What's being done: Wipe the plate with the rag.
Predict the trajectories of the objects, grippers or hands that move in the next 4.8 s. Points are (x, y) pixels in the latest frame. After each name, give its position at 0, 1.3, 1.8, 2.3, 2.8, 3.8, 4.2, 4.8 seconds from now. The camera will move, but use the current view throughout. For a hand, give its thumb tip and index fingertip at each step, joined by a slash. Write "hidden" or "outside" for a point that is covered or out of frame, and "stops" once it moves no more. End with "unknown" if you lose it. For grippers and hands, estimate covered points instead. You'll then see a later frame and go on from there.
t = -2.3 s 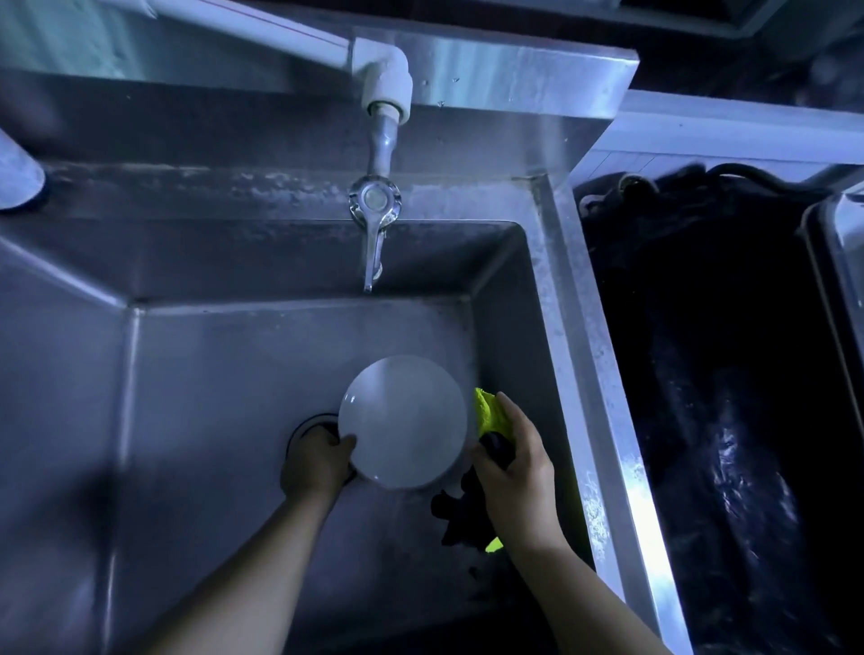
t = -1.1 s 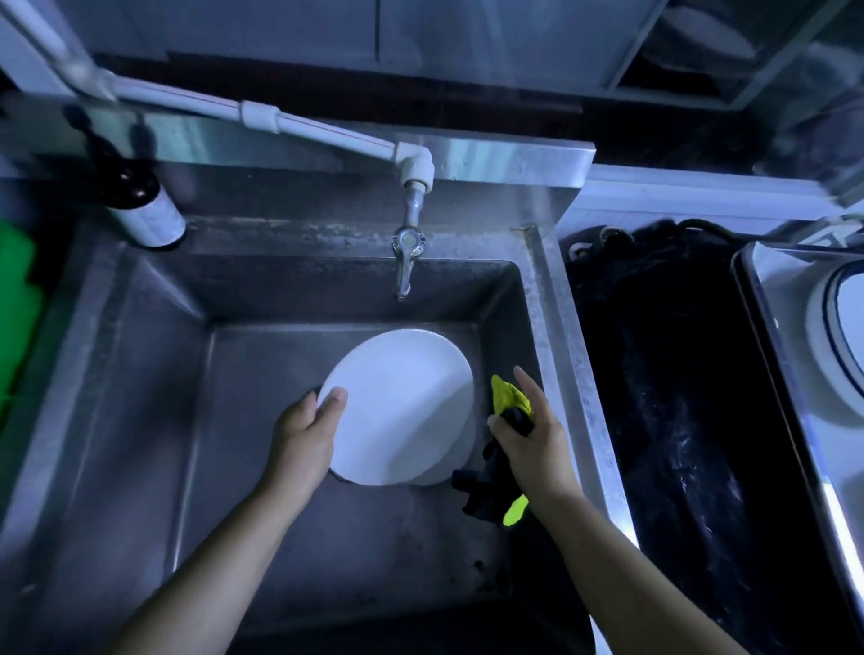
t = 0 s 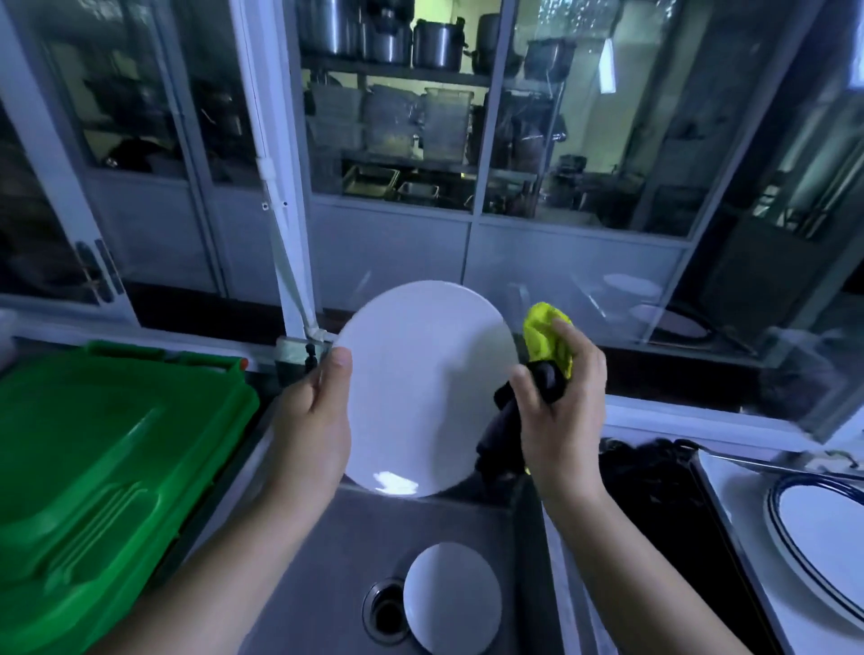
white plate: (424, 388) (338, 385) (350, 392) (363, 334) (384, 448) (395, 423) (392, 408) (370, 367)
yellow and black rag: (532, 388) (399, 305) (442, 344) (455, 380) (491, 416) (495, 383) (426, 409) (485, 398)
left hand: (337, 350)/(368, 367) (290, 308)/(259, 373) (293, 320)/(272, 372) (258, 309)/(280, 367) (396, 337)/(350, 380) (326, 359)/(335, 395) (322, 349)/(360, 374) (258, 333)/(308, 366)
right hand: (514, 368)/(543, 324) (360, 289)/(351, 202) (385, 317)/(396, 257) (447, 301)/(471, 284) (428, 371)/(436, 330) (482, 368)/(507, 341) (380, 421)/(379, 363) (460, 327)/(469, 323)

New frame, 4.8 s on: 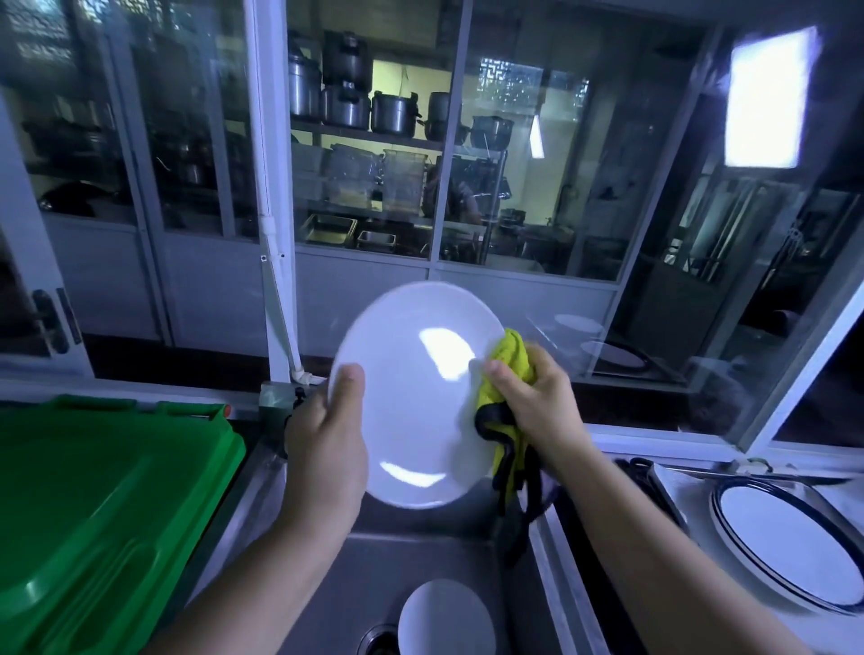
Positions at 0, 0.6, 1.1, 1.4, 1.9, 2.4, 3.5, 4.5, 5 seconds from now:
white plate: (421, 394) (453, 436) (455, 364) (454, 415) (457, 373) (459, 393) (485, 377) (492, 419) (495, 400)
yellow and black rag: (508, 416) (530, 392) (535, 404) (540, 388) (533, 401) (519, 371) (562, 417) (538, 486) (514, 417)
left hand: (352, 368)/(378, 395) (425, 370)/(384, 415) (390, 359)/(414, 377) (457, 326)/(430, 369) (394, 312)/(416, 344) (406, 338)/(419, 389) (385, 333)/(410, 355) (444, 392)/(445, 393) (448, 365)/(466, 369)
right hand: (483, 360)/(490, 356) (474, 374)/(484, 352) (516, 351)/(522, 343) (489, 354)/(500, 341) (519, 345)/(533, 346) (476, 362)/(495, 316) (541, 378)/(552, 348) (536, 499)/(523, 459) (485, 429)/(473, 385)

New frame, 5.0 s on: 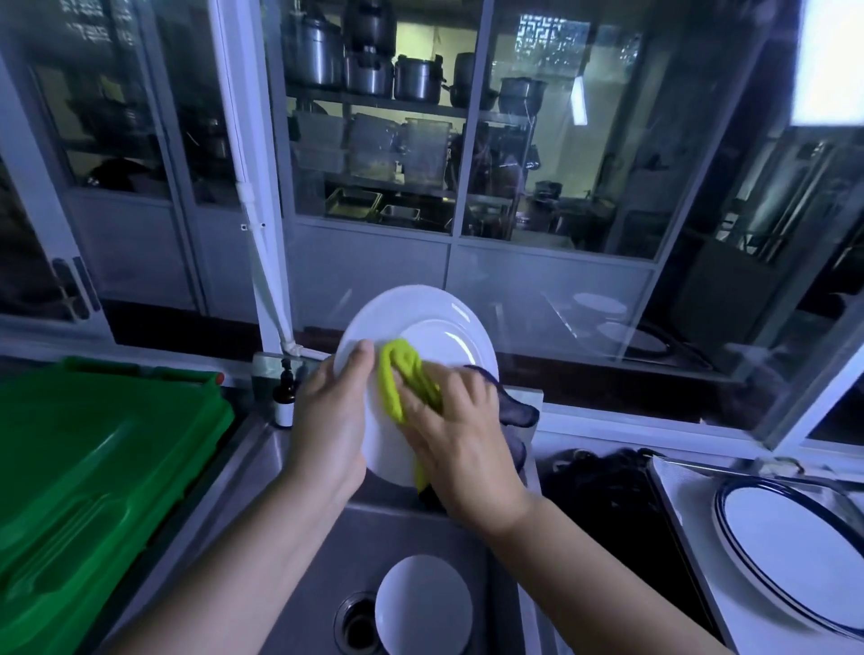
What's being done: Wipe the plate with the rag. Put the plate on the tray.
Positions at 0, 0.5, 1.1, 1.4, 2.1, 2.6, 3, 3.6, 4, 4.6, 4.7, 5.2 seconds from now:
white plate: (417, 378) (401, 386) (405, 436) (405, 385) (406, 396) (407, 366) (419, 403) (430, 375) (537, 426) (834, 554) outside outside
yellow and black rag: (435, 398) (419, 370) (408, 350) (454, 376) (472, 388) (455, 372) (475, 428) (491, 431) (619, 459) outside outside outside
left hand: (368, 338)/(384, 344) (351, 329)/(364, 337) (385, 359)/(380, 394) (352, 341)/(317, 385) (385, 326)/(347, 355) (349, 309)/(329, 353) (356, 357)/(375, 345) (352, 333)/(381, 323) (497, 384)/(517, 380) outside outside outside
right hand: (400, 409)/(391, 361) (397, 381)/(395, 340) (385, 317)/(378, 288) (476, 286)/(446, 297) (466, 299)/(468, 328) (479, 270)/(455, 295) (488, 321)/(487, 355) (479, 432)/(490, 408) (616, 449)/(607, 450) outside outside outside

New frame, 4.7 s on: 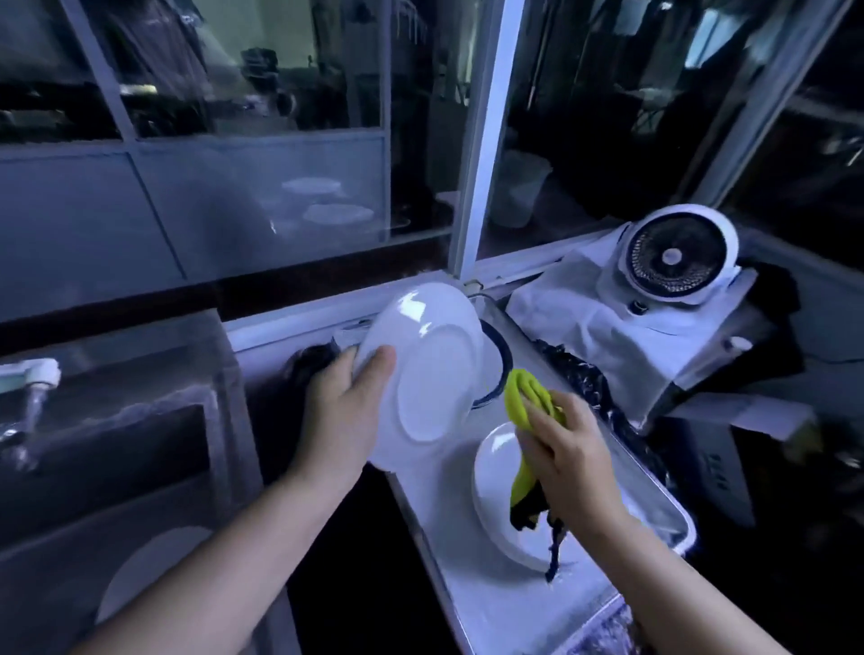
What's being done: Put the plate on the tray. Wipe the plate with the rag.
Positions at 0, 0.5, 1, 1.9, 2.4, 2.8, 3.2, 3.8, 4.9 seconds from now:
white plate: (417, 375) (540, 452) (535, 480) (506, 476) (506, 476) hidden hidden hidden hidden
white plate: (151, 570) (151, 570) (151, 570) (151, 570) (151, 570) (151, 570) (140, 582) (117, 576) outside
yellow and black rag: (529, 446) (702, 485) (708, 503) (519, 460) (144, 524) (122, 566) (134, 566) (121, 561) outside
left hand: (386, 346)/(400, 354) (570, 486)/(570, 470) (553, 522)/(565, 520) (403, 501)/(407, 484) (28, 641)/(42, 640) (70, 636)/(68, 647) (80, 633)/(73, 643) (71, 585)/(84, 601) outside
right hand: (528, 429)/(514, 408) (709, 454)/(709, 440) (711, 472)/(712, 461) (517, 424)/(514, 410) (141, 494)/(135, 472) (125, 540)/(125, 520) (140, 542)/(140, 526) (128, 530)/(127, 516) outside

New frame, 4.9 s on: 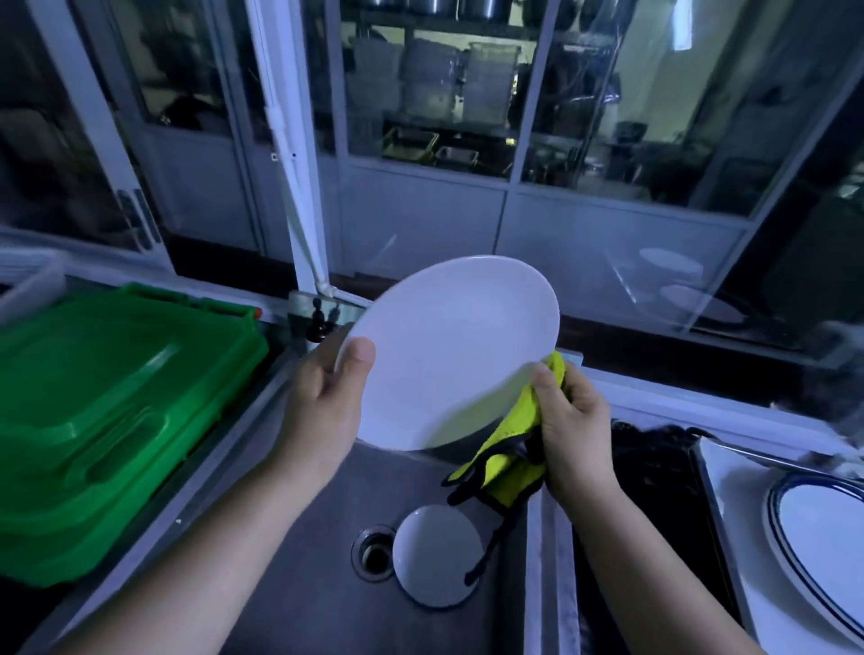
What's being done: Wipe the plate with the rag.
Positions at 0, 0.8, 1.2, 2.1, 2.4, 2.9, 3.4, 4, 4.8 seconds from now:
white plate: (447, 352) (379, 238) (338, 259) (361, 264) (391, 338) (369, 228) (379, 305) (424, 223) (415, 188)
yellow and black rag: (513, 443) (392, 273) (395, 209) (407, 289) (397, 202) (430, 313) (468, 278) (487, 316) (413, 332)
left hand: (363, 337)/(387, 363) (253, 169)/(309, 211) (193, 163)/(281, 210) (213, 165)/(287, 236) (305, 240)/(258, 298) (222, 182)/(244, 244) (339, 195)/(273, 250) (255, 163)/(301, 193) (251, 160)/(296, 178)
right hand: (534, 362)/(523, 377) (279, 285)/(284, 241) (328, 183)/(359, 117) (350, 306)/(348, 237) (323, 191)/(306, 109) (449, 191)/(460, 204) (386, 200)/(417, 164) (512, 184)/(528, 204) (487, 215)/(489, 232)

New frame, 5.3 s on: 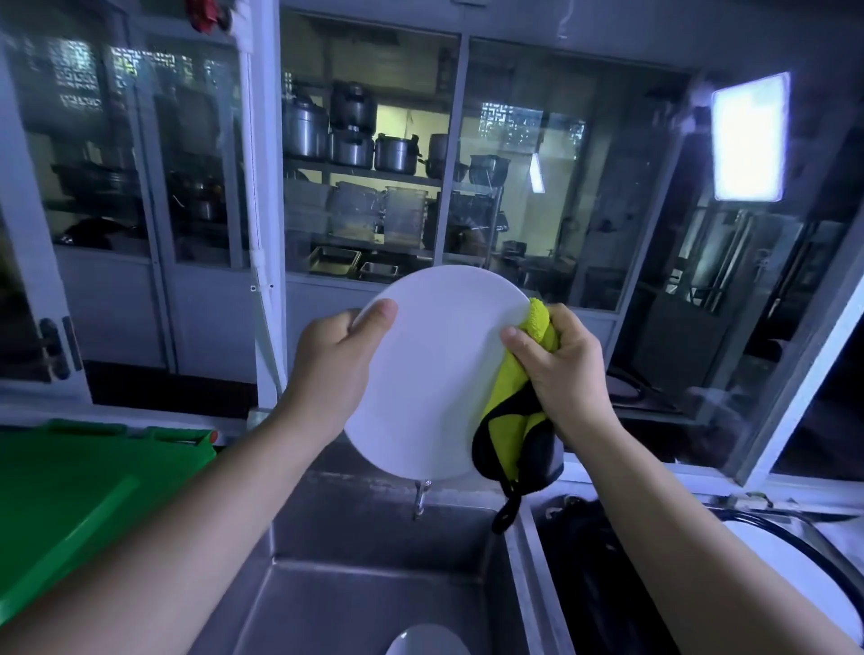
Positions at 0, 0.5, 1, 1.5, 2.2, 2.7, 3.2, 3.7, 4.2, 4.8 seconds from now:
white plate: (440, 371) (450, 346) (450, 393) (432, 388) (437, 382) (423, 385) (435, 395) (419, 397) (401, 398) (424, 422)
yellow and black rag: (518, 412) (474, 450) (502, 379) (458, 423) (508, 438) (461, 445) (475, 403) (483, 419) (454, 468) (473, 409)
left hand: (390, 300)/(363, 356) (374, 333)/(410, 337) (381, 340)/(401, 380) (352, 337)/(382, 358) (359, 354)/(362, 372) (379, 356)/(393, 365) (389, 356)/(405, 370) (368, 339)/(379, 348) (348, 339)/(356, 341) (425, 373)/(407, 423)
right hand: (505, 327)/(518, 333) (498, 371)/(501, 381) (487, 342)/(517, 308) (415, 431)/(397, 394) (504, 376)/(509, 365) (436, 443)/(429, 421) (446, 389)/(463, 357) (473, 400)/(466, 375) (429, 453)/(416, 424) (476, 317)/(471, 345)

